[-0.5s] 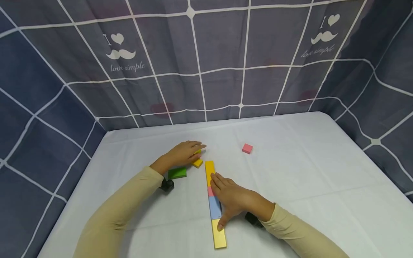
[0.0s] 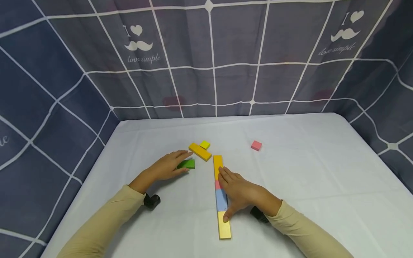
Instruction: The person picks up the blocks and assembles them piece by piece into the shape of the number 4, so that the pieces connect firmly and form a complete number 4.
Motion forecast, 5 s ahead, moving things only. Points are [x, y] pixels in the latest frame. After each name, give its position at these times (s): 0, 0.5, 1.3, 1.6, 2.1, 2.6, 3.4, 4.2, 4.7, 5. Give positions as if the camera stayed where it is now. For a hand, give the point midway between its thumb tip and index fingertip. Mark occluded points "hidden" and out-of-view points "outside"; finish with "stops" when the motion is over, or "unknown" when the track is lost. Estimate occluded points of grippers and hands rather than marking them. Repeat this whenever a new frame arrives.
green rectangular block: [187, 164] [188, 168] [202, 182] [208, 186] [208, 185] [208, 185] stops
left hand: [189, 163] [188, 173] [201, 185] [207, 189] [207, 188] [207, 188] [207, 187] [207, 148] [211, 145] [211, 148]

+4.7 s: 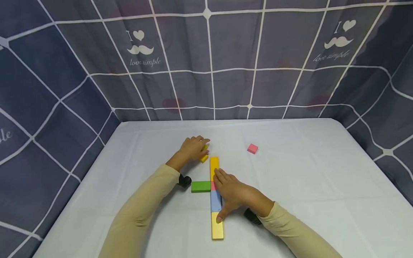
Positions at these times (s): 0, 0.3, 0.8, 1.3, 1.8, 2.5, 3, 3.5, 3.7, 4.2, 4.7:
small yellow square block: [205, 147] [205, 148] [202, 146] [192, 154] [185, 170] [184, 186] stops
left hand: [208, 146] [208, 149] [204, 148] [194, 155] [184, 176] [186, 187] [183, 192] stops

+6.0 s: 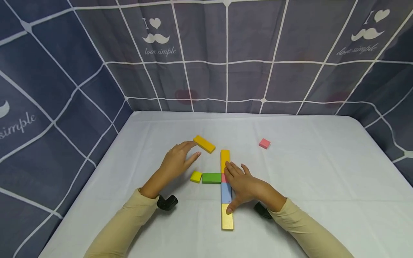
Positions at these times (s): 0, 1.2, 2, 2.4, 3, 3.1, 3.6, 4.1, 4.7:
long orange-yellow block: [205, 144] [207, 145] [207, 156] [204, 159] stops
left hand: [197, 149] [206, 148] [204, 163] [202, 163] [201, 164] [201, 164] [197, 171] unknown

